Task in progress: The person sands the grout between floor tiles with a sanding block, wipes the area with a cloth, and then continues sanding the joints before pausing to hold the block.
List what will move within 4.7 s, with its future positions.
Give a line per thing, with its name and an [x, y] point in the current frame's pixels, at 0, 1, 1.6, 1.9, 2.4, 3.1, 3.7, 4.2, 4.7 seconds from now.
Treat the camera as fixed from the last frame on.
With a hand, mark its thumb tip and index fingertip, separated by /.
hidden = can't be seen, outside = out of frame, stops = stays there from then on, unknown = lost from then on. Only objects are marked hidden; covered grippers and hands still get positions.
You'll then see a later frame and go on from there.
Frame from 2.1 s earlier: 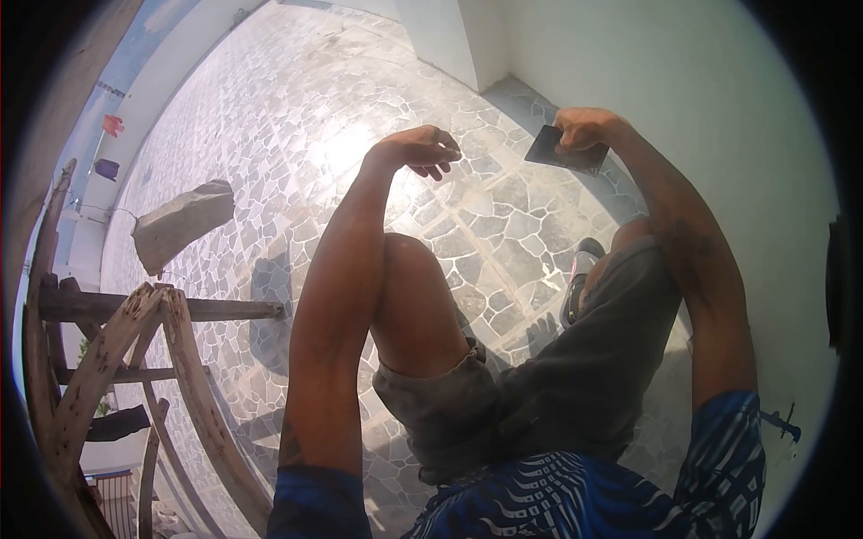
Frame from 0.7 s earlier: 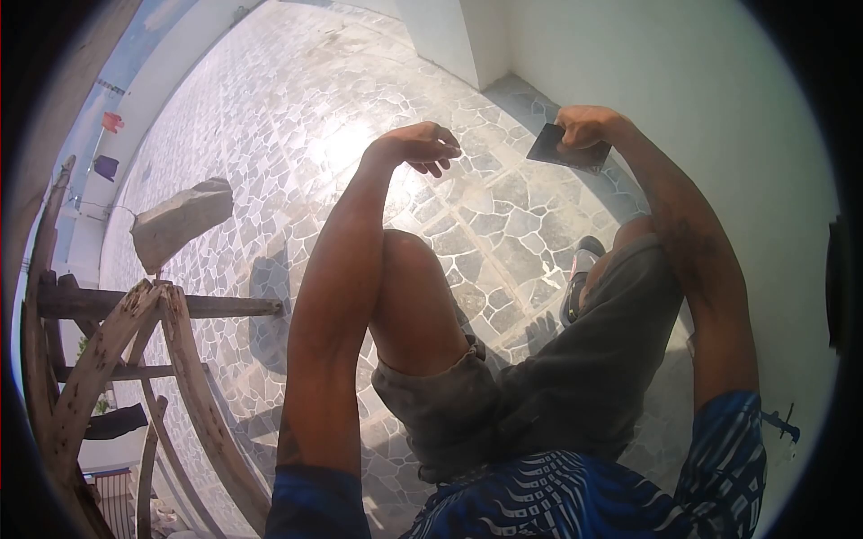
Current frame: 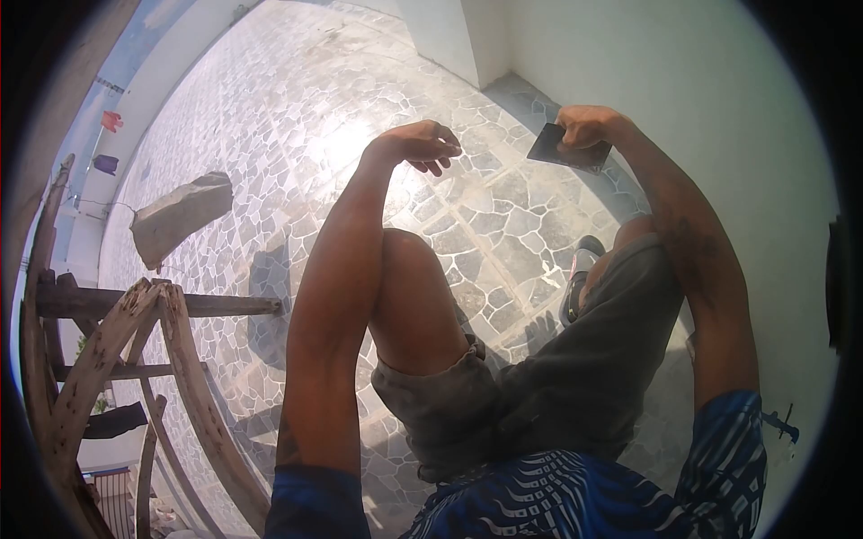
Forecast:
flat dark rectangular sanding block: [568, 147] [567, 146] [567, 147] [567, 147] [567, 147] [566, 147] [567, 147] [567, 147] [561, 123]
right hand: [572, 145]/[568, 144] [572, 145]/[569, 142] [571, 145]/[570, 143] [571, 145]/[569, 142] [571, 146]/[569, 144] [571, 144]/[570, 144] [568, 149]/[570, 142] [570, 144]/[570, 142] [565, 117]/[559, 112]

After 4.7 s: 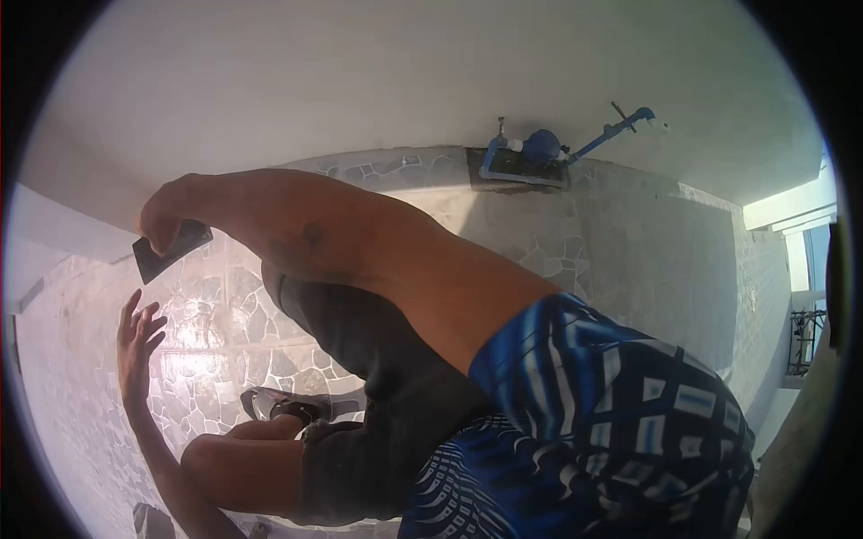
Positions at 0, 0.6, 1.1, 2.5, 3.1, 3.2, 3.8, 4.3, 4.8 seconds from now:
flat dark rectangular sanding block: [171, 248] [242, 210] [172, 264] [111, 407] [108, 441] [111, 458] [132, 489] [139, 468] [164, 498]
red striped cloth: hidden [586, 366] [564, 384] [427, 85] [199, 495] [189, 496] [238, 84] [212, 500] [263, 262]
left hand: [141, 312]/[142, 294] [221, 219]/[226, 213] [160, 275]/[161, 266] [105, 414]/[108, 418] [113, 454]/[115, 461] [118, 470]/[121, 475] [134, 500]/[137, 501] [141, 480]/[148, 488] [165, 509]/[166, 505]
right hand: [165, 246]/[166, 241] [416, 220]/[422, 225] [519, 402]/[537, 380] [416, 77]/[431, 80] [217, 478]/[215, 477] [213, 456]/[204, 458] [231, 125]/[248, 102] [247, 413]/[241, 417] [305, 242]/[306, 231]

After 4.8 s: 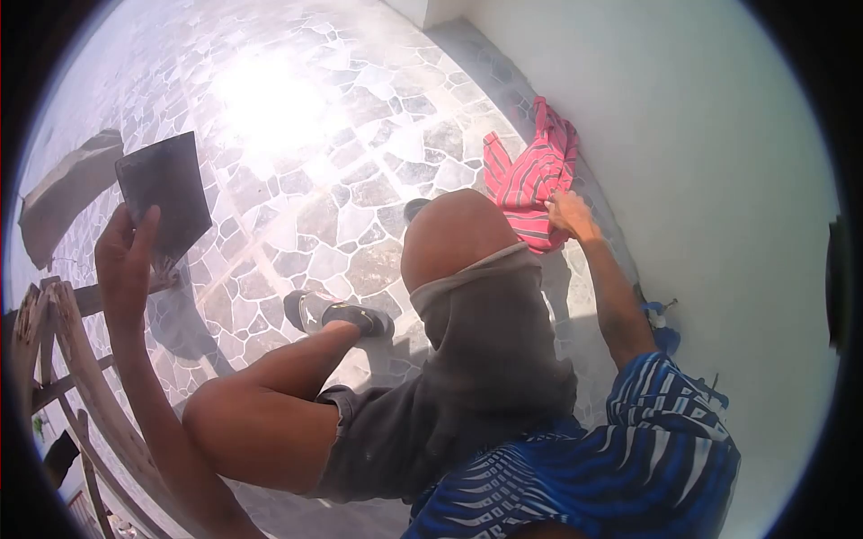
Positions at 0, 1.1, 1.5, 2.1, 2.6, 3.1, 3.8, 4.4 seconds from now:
flat dark rectangular sanding block: [164, 197] [309, 214] [308, 220] [305, 236] [304, 236] [306, 226] [309, 243] [366, 206]
red striped cloth: [534, 179] [464, 130] [438, 131] [447, 131] [425, 140] [411, 140] [499, 149] [483, 174]
left hand: [151, 210]/[156, 205] [304, 219]/[307, 217] [300, 225]/[302, 223] [297, 239]/[299, 237] [299, 243]/[300, 240] [300, 233]/[304, 232] [303, 245]/[306, 244] [351, 212]/[359, 211]
right hand: [548, 202]/[553, 195] [438, 114]/[443, 103] [407, 136]/[410, 114] [413, 127]/[416, 111] [398, 142]/[398, 127] [382, 155]/[380, 141] [472, 127]/[484, 117] [362, 198]/[370, 200]

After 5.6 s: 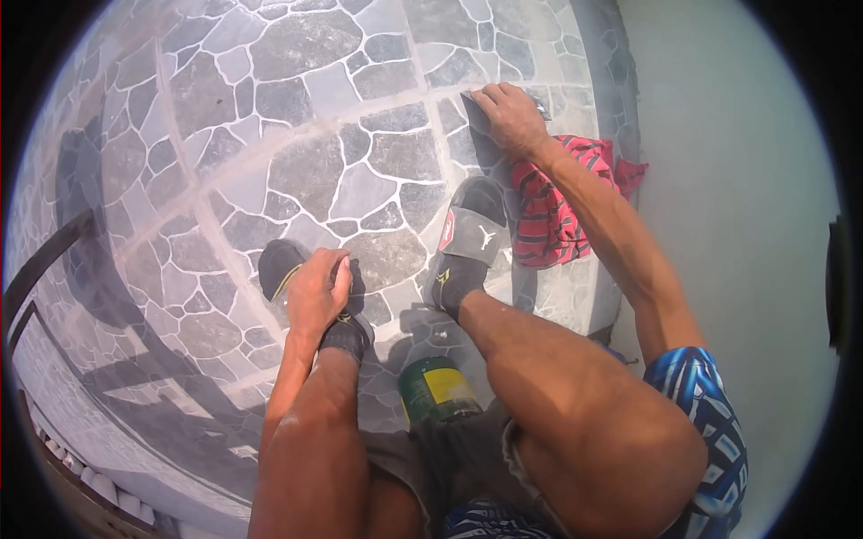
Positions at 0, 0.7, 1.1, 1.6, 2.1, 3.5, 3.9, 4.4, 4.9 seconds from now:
flat dark rectangular sanding block: [507, 108] [504, 113] [501, 97] [490, 82] [489, 80] [491, 76] [479, 94] [487, 80] [477, 83]
right hand: [490, 118]/[476, 99] [486, 119]/[470, 99] [496, 90]/[479, 80] [482, 67]/[466, 63] [484, 70]/[471, 61] [478, 79]/[470, 67] [468, 83]/[461, 73] [458, 80]/[460, 71] [455, 77]/[456, 68]

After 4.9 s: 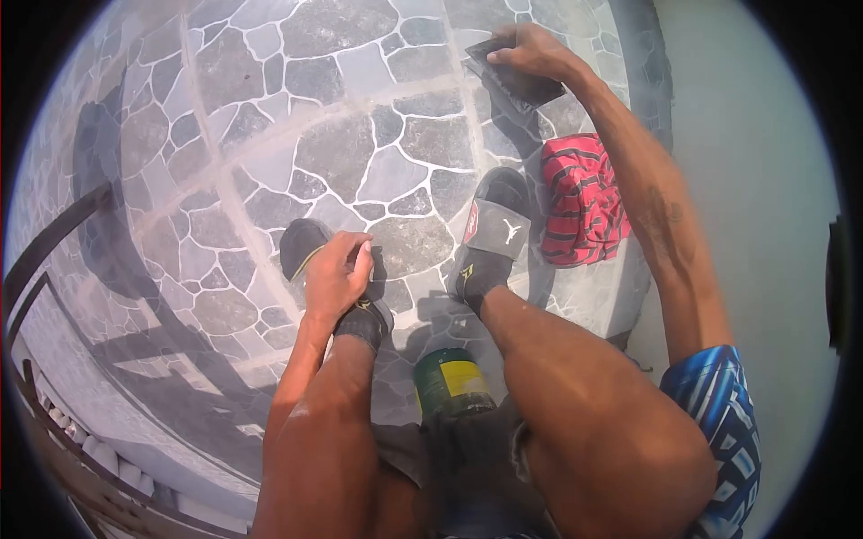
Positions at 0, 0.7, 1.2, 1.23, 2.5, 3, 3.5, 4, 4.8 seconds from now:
flat dark rectangular sanding block: [515, 73] [502, 60] [555, 66] [555, 68] [514, 87] [533, 60] [510, 72] [508, 91] [503, 67]
right hand: [493, 65]/[494, 57] [471, 58]/[472, 48] [523, 53]/[521, 49] [525, 56]/[522, 50] [498, 66]/[497, 60] [516, 55]/[514, 49] [500, 63]/[491, 54] [505, 76]/[506, 70] [497, 57]/[499, 49]

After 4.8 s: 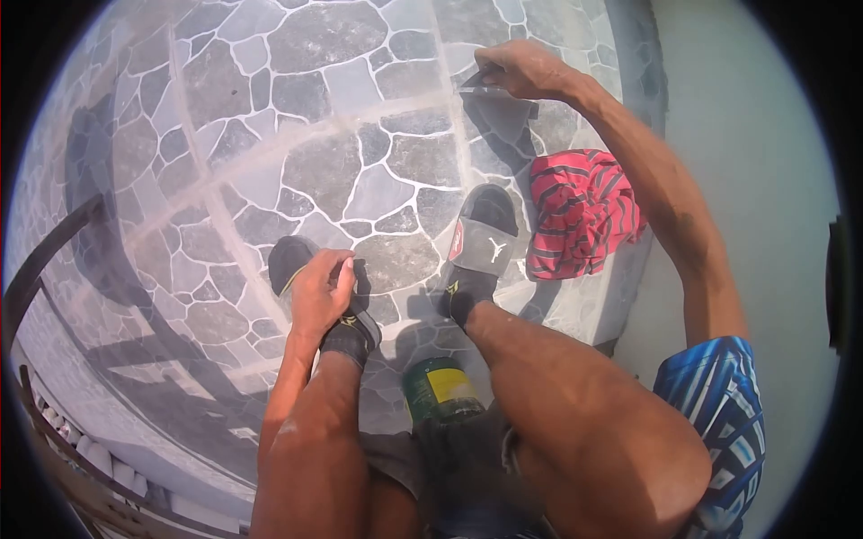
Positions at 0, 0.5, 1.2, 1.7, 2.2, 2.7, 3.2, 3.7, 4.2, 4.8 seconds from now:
flat dark rectangular sanding block: [494, 85] [494, 59] [533, 83] [522, 86] [501, 106] [486, 120] [500, 145] [493, 137] [493, 129] [501, 127]
right hand: [487, 75]/[490, 67] [485, 67]/[489, 57] [513, 86]/[520, 79] [512, 74]/[517, 69] [500, 86]/[500, 80] [481, 98]/[480, 90] [495, 150]/[479, 130] [485, 144]/[467, 116] [486, 143]/[466, 118] [492, 138]/[473, 115]

